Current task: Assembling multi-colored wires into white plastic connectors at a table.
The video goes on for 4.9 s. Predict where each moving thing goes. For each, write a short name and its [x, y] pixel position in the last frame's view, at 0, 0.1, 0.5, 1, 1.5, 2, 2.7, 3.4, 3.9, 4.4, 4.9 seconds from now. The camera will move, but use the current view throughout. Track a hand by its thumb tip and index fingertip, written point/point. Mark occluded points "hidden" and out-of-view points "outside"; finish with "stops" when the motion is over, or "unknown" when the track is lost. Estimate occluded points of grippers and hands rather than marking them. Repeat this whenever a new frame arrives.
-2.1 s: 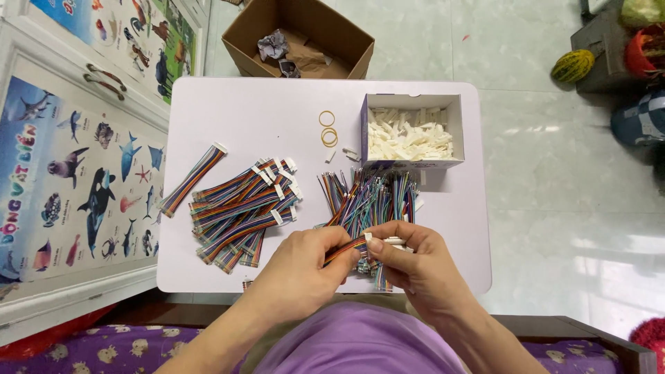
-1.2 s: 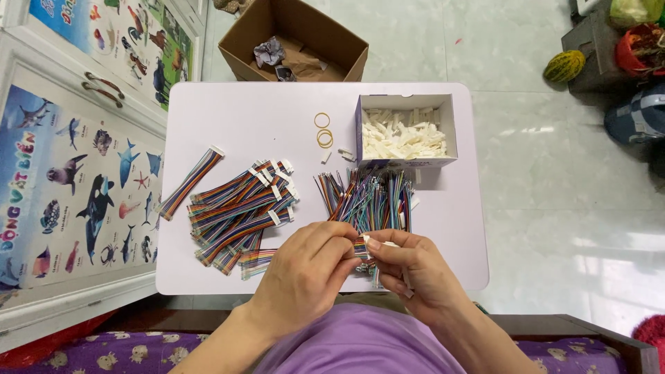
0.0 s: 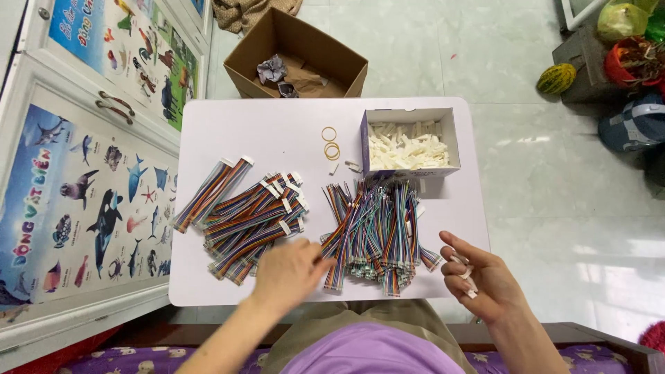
rainbow ribbon cable: [342, 246] [343, 246] [355, 255] [365, 234] [366, 285] [366, 292] [364, 291] [366, 295] [368, 298] [361, 306] [347, 284]
handful of white plastic connectors: [464, 275] [460, 282] hidden hidden hidden hidden hidden hidden hidden hidden [422, 262]
left hand: [334, 265]/[313, 262] [344, 293]/[319, 278] [360, 281]/[350, 297] [375, 270]/[382, 281] [378, 250]/[390, 255] [389, 261]/[396, 270] [386, 258]/[395, 263] [389, 261]/[397, 271] [387, 262]/[395, 273] [390, 267]/[398, 278] [364, 252]/[374, 255]
right hand: [458, 243]/[441, 237] [454, 245]/[439, 241] [370, 284]/[370, 308] [377, 293]/[373, 302] [397, 244]/[389, 268] [401, 226]/[392, 245] [402, 230]/[382, 247] [392, 224]/[387, 258] [386, 231]/[372, 252] [384, 239]/[366, 258] [416, 236]/[390, 237]

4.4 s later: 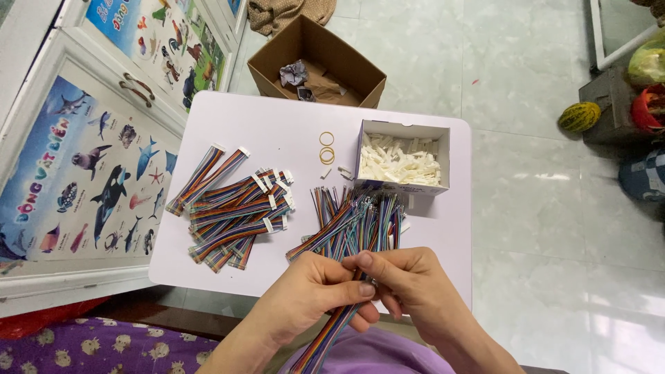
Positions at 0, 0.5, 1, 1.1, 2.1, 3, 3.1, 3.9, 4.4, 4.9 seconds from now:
rainbow ribbon cable: [332, 322] [325, 296] [330, 318] [327, 319] [309, 316] [316, 305] [317, 305] [338, 293] [329, 278] [334, 281]
handful of white plastic connectors: hidden [406, 287] [399, 316] [400, 315] [421, 309] [404, 279] [402, 279] [402, 267] [400, 267] [396, 270]
left hand: [368, 287]/[375, 299] [346, 266]/[356, 271] [358, 294]/[367, 302] [355, 291]/[364, 299] [358, 298]/[356, 315] [360, 297]/[356, 303] [360, 292]/[359, 299] [360, 270]/[356, 293] [354, 275]/[338, 284] [353, 285]/[340, 285]
right hand: [367, 257]/[347, 273] [404, 258]/[377, 255] [370, 272]/[361, 275] [371, 275]/[359, 277] [386, 290]/[373, 282] [369, 285]/[365, 280] [367, 283]/[364, 278] [374, 265]/[369, 263] [372, 267]/[368, 267] [370, 275]/[364, 273]

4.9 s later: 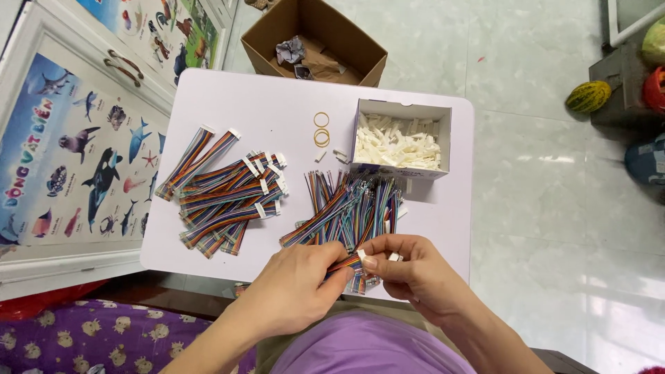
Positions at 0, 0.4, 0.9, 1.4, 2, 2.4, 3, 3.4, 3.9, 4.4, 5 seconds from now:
rainbow ribbon cable: [327, 270] [325, 271] [323, 269] [287, 238] [241, 184] stops
rainbow ribbon cable: [318, 219] [318, 219] [318, 219] [318, 219] [327, 210] [341, 232] [335, 242] [326, 249] [342, 298] [336, 298] [330, 298]
left hand: [350, 273]/[337, 273] [348, 272]/[335, 278] [347, 263]/[343, 270] [305, 233]/[307, 237] [294, 247]/[287, 240] [338, 273]/[349, 266] [333, 211]/[351, 216] [326, 206]/[342, 209] [373, 255]/[377, 270] [367, 256]/[369, 269] [362, 255]/[374, 262]
right hand: [367, 263]/[362, 261] [368, 263]/[362, 258] [361, 255]/[356, 251] [356, 250]/[351, 248] [347, 251]/[335, 264] [359, 276]/[361, 289] [357, 310]/[362, 325] [351, 318]/[352, 334] [387, 222]/[373, 240] [387, 231]/[375, 241] [380, 229]/[373, 249]

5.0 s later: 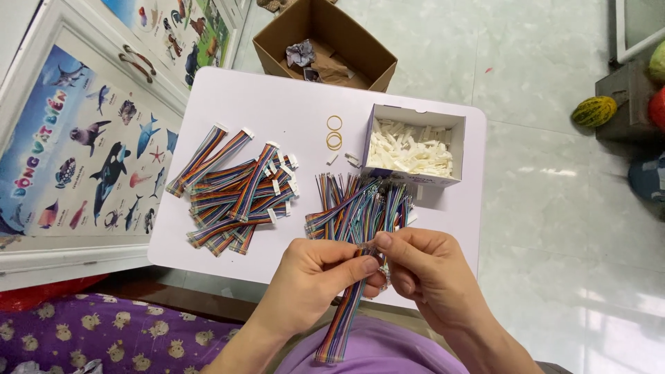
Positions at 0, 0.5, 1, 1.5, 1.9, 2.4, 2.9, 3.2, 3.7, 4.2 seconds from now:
rainbow ribbon cable: [347, 306] [348, 311] [346, 312] [341, 309] [341, 306] [327, 300] [326, 313] [320, 312] [308, 314] [307, 310]
handful of white plastic connectors: hidden hidden hidden hidden hidden hidden [370, 256] [389, 272] [422, 300] [423, 299]
left hand: [369, 261]/[380, 269] [370, 265]/[379, 276] [367, 263]/[378, 268] [365, 261]/[375, 265] [368, 257]/[380, 269] [353, 255]/[366, 261] [363, 284]/[371, 293] [361, 281]/[366, 292] [354, 291]/[355, 304] [357, 290]/[355, 304]
right hand: [387, 236]/[379, 256] [384, 239]/[377, 254] [388, 233]/[372, 259] [392, 230]/[366, 256] [375, 235]/[362, 248] [387, 244]/[372, 234] [389, 255]/[367, 249] [382, 280]/[371, 270] stops

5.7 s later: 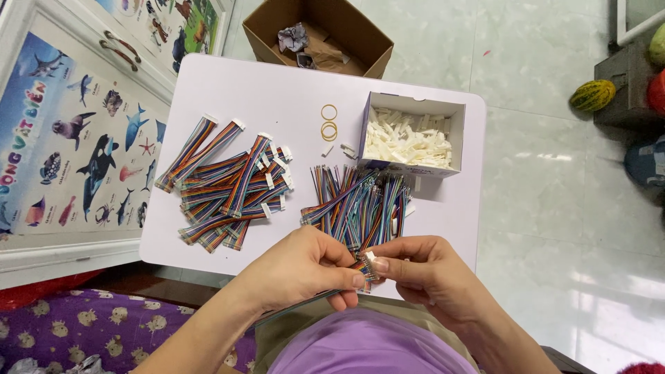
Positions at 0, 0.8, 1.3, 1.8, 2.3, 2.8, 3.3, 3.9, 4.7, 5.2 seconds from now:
rainbow ribbon cable: [312, 298] [311, 298] [327, 292] [329, 292] [333, 264] [237, 189] stops
rainbow ribbon cable: [337, 199] [337, 199] [337, 199] [337, 199] [337, 199] [337, 199] [336, 197] [354, 216] [349, 285] [353, 303]
handful of white plastic connectors: hidden hidden hidden hidden [402, 253] [414, 279] [385, 269] hidden hidden hidden
left hand: [362, 281]/[358, 289] [360, 278]/[356, 287] [360, 277]/[358, 287] [351, 274]/[350, 290] [354, 265]/[345, 277] [274, 176]/[271, 184] [310, 219]/[306, 212] [363, 262]/[376, 259] [368, 234]/[376, 237] [379, 257]/[388, 263]
right hand: [380, 263]/[368, 260] [379, 268]/[371, 265] [371, 264]/[367, 261] [364, 273]/[360, 271] [371, 253]/[367, 252] [389, 225]/[379, 225] [379, 231]/[365, 237] [365, 267]/[358, 276] [381, 258]/[363, 265] [395, 225]/[374, 243]

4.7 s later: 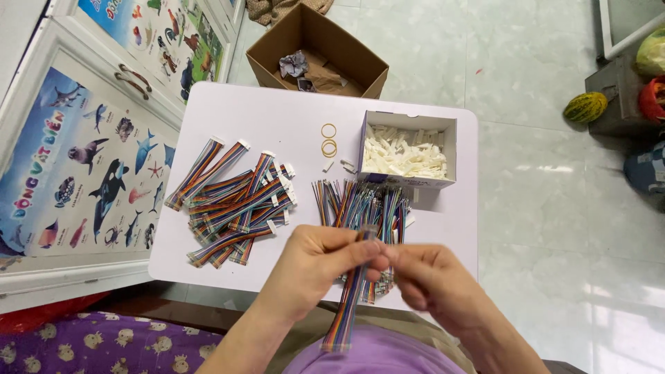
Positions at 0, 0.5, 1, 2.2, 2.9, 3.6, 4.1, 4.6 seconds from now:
rainbow ribbon cable: [350, 291] [354, 308] [347, 302] [333, 306] [336, 327] [316, 310] stops
handful of white plastic connectors: hidden hidden hidden [367, 258] [372, 290] [376, 283] [374, 279] [371, 278]
left hand: [368, 241]/[376, 244] [379, 263]/[388, 269] [374, 258]/[384, 267] [352, 262]/[364, 267] [374, 308]/[382, 314] [361, 293]/[358, 307] [362, 287]/[361, 300] [361, 293]/[360, 302]
right hand: [382, 265]/[364, 273] [394, 232]/[374, 250] [382, 239]/[365, 248] [381, 263]/[365, 246] [384, 291]/[367, 289] [385, 281]/[372, 281] [385, 280]/[371, 277] [379, 284]/[367, 277]

